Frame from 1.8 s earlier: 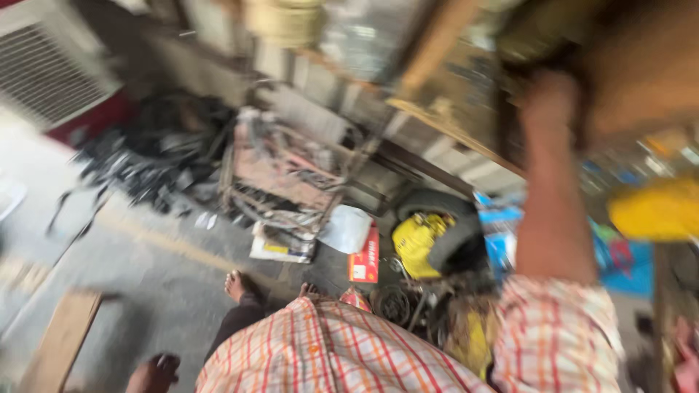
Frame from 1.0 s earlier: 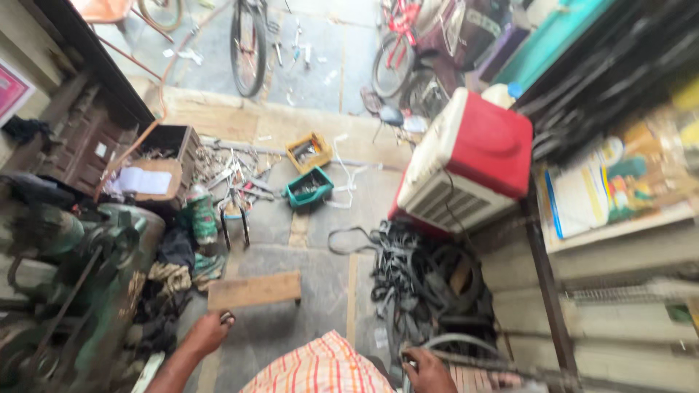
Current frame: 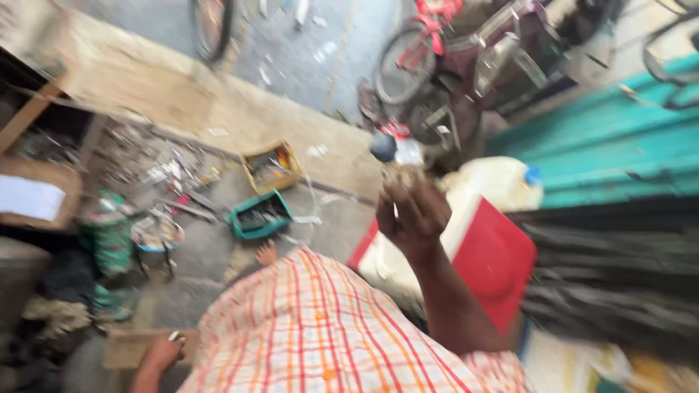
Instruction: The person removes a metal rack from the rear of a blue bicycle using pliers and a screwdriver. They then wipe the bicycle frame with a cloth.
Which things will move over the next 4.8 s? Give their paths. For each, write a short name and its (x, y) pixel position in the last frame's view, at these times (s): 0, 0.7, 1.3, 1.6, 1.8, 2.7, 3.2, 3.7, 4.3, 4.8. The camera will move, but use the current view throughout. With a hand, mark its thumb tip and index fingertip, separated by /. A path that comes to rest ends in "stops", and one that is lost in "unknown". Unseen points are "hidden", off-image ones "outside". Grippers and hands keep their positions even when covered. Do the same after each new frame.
metal pliers: (175, 337) (235, 179) outside outside outside outside outside outside outside hidden
left hand: (196, 325)/(194, 325) (245, 171)/(237, 172) outside outside outside outside outside outside outside outside
right hand: (388, 191)/(390, 188) (389, 150)/(390, 143) outside outside outside outside outside outside outside outside

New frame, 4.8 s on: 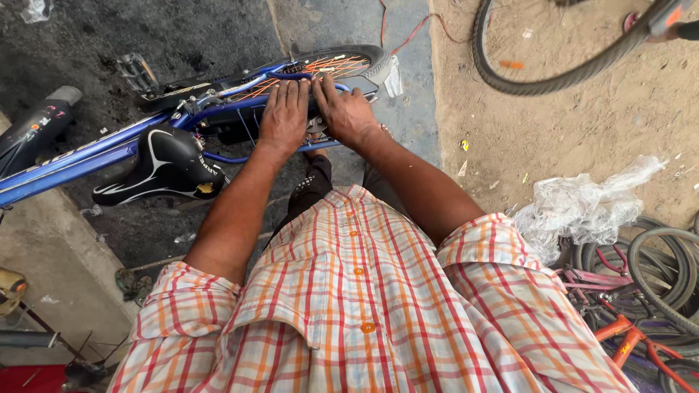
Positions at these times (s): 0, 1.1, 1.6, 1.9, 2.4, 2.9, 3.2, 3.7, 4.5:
metal pliers: hidden hidden hidden hidden hidden hidden hidden (348, 117) (364, 143)
left hand: (304, 109)/(302, 77) (321, 137)/(310, 90) (328, 143)/(310, 84) (325, 141)/(307, 83) (326, 132)/(311, 79) (324, 127)/(312, 72) (326, 124)/(309, 70) (340, 124)/(327, 75) (336, 124)/(323, 74)
right hand: (328, 113)/(318, 79) (343, 148)/(330, 92) (323, 116)/(317, 86) (323, 123)/(313, 87) (323, 110)/(318, 84) (325, 105)/(319, 74) (325, 94)/(317, 71) (364, 101)/(350, 73) (375, 166)/(371, 141)

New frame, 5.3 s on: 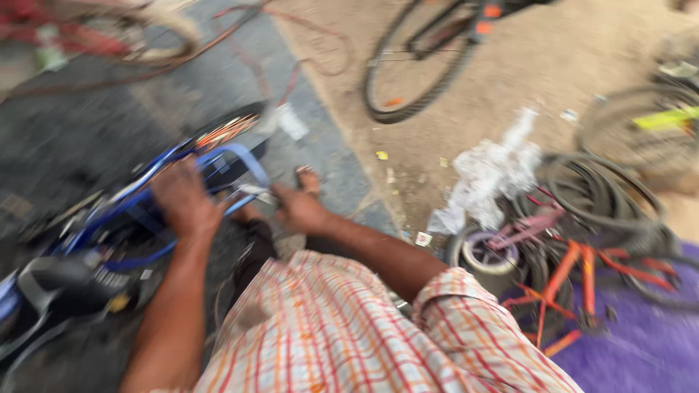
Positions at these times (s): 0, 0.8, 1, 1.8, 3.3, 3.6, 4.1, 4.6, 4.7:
metal pliers: (260, 193) (249, 188) hidden hidden hidden hidden hidden (237, 144) (260, 137)
left hand: (231, 196)/(189, 157) (239, 198)/(197, 155) (234, 198)/(191, 158) (233, 197)/(180, 163) (222, 200)/(180, 161) (216, 211)/(174, 180) (186, 227)/(159, 217) (223, 204)/(171, 179) (224, 203)/(180, 168)
right hand: (282, 210)/(274, 188) (259, 183)/(232, 164) (233, 183)/(210, 154) (202, 171)/(196, 154) (208, 179)/(185, 155) (208, 180)/(191, 153) (227, 182)/(205, 149) (249, 149)/(226, 125) (269, 155)/(261, 137)

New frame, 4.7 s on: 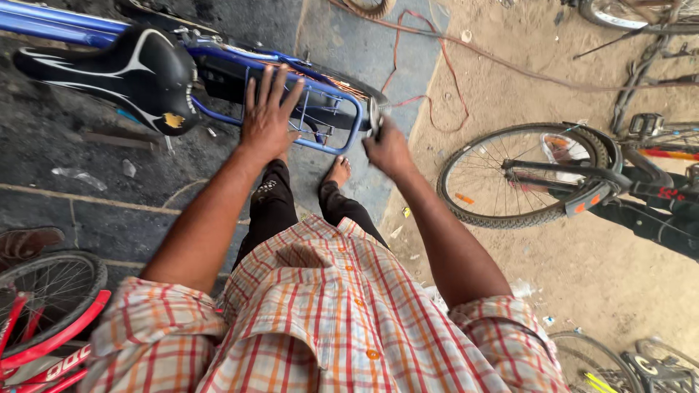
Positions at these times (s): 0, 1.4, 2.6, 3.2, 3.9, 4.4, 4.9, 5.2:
metal pliers: (374, 118) (345, 148) (366, 119) (357, 112) (352, 103) (353, 84) (347, 121) (378, 126)
blue wire carrier clamp: (309, 115) (309, 115) (307, 87) (309, 89) (310, 88) (303, 89) (302, 101) (310, 103)
left hand: (299, 135)/(305, 81) (295, 93)/(308, 72) (317, 152)/(331, 103) (317, 145)/(330, 103) (322, 148)/(327, 106) (320, 148)/(322, 110) (303, 142)/(319, 125) (308, 155)/(323, 124)
right hand: (366, 137)/(373, 119) (349, 198)/(351, 196) (358, 132)/(359, 125) (355, 128)/(358, 117) (359, 124)/(357, 101) (351, 112)/(353, 98) (352, 138)/(348, 126) (374, 145)/(382, 125)

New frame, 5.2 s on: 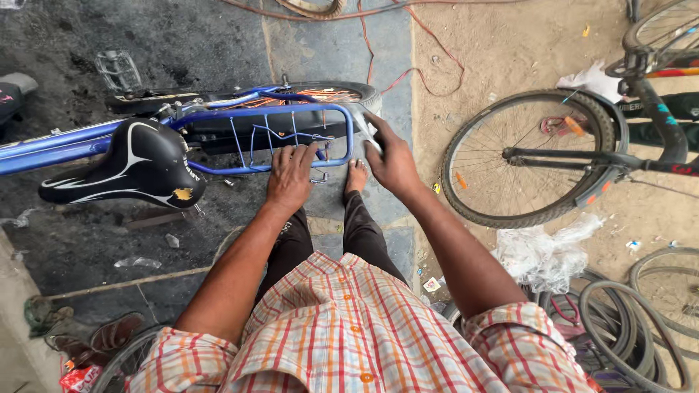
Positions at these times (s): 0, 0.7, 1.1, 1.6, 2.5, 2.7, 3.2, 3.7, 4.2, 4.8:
metal pliers: (366, 129) (371, 127) (400, 153) (435, 196) (476, 209) (478, 209) (486, 211) (492, 222) (490, 227) (465, 243)
blue wire spring with coiled ends: (321, 164) (340, 164) (361, 187) (394, 230) (421, 230) (428, 229) (432, 232) (437, 239) (441, 251) (427, 260)
blue wire carrier clamp: (284, 142) (313, 144) (348, 172) (406, 212) (449, 209) (454, 211) (455, 213) (459, 225) (466, 242) (438, 245)
left hand: (311, 180)/(314, 146) (338, 187)/(330, 147) (344, 164)/(347, 153) (404, 209)/(386, 206) (446, 209)/(419, 206) (453, 214)/(430, 210) (455, 213)/(434, 202) (451, 224)/(427, 221) (463, 247)/(440, 237) (433, 271)/(419, 241)
right hand: (369, 149)/(370, 126) (357, 138)/(355, 143) (382, 167)/(373, 179) (411, 202)/(399, 203) (453, 213)/(439, 202) (459, 213)/(449, 207) (464, 216)/(453, 207) (468, 231)/(459, 216) (467, 229)/(459, 223) (447, 236)/(441, 232)

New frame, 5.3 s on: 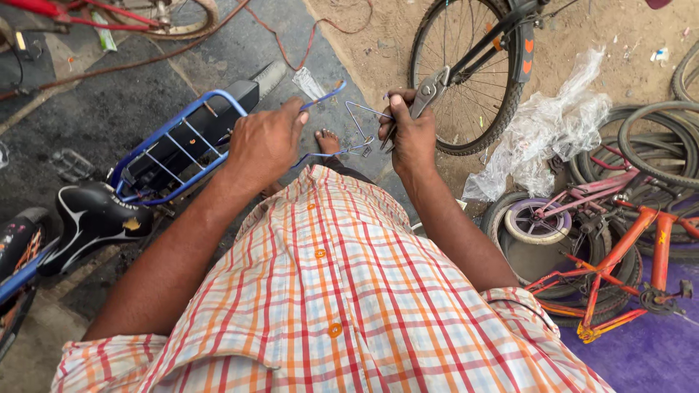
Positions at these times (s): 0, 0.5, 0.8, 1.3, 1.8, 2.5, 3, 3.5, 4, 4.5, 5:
metal pliers: (424, 100) (403, 82) (409, 83) (408, 133) (343, 138) (347, 155) (348, 156) (349, 155) (364, 126) (334, 111) (357, 100)
blue wire spring with coiled ends: (369, 127) (353, 111) (371, 110) (372, 165) (336, 175) (335, 187) (334, 185) (338, 183) (334, 143) (335, 158) (260, 93)
blue wire carrier clamp: (317, 115) (255, 129) (192, 135) (197, 143) (195, 142) (201, 138) (202, 136) (211, 142) (190, 135) (69, 186) (69, 186)
left hand: (305, 119)/(297, 116) (268, 134)/(267, 113) (197, 130)/(197, 129) (186, 137)/(186, 133) (197, 149)/(201, 143) (207, 147)/(206, 141) (204, 144)/(202, 139) (208, 145)/(207, 140) (215, 127)/(200, 109) (304, 150)/(307, 121) (276, 91)/(291, 109)
right hand: (390, 98)/(388, 97) (376, 82)/(374, 83) (383, 87)/(384, 87) (387, 140)/(388, 139) (329, 150)/(328, 148) (334, 166)/(333, 163) (335, 168)/(333, 166) (338, 169)/(337, 168) (346, 134)/(344, 132) (329, 115)/(322, 126) (353, 122)/(354, 106)

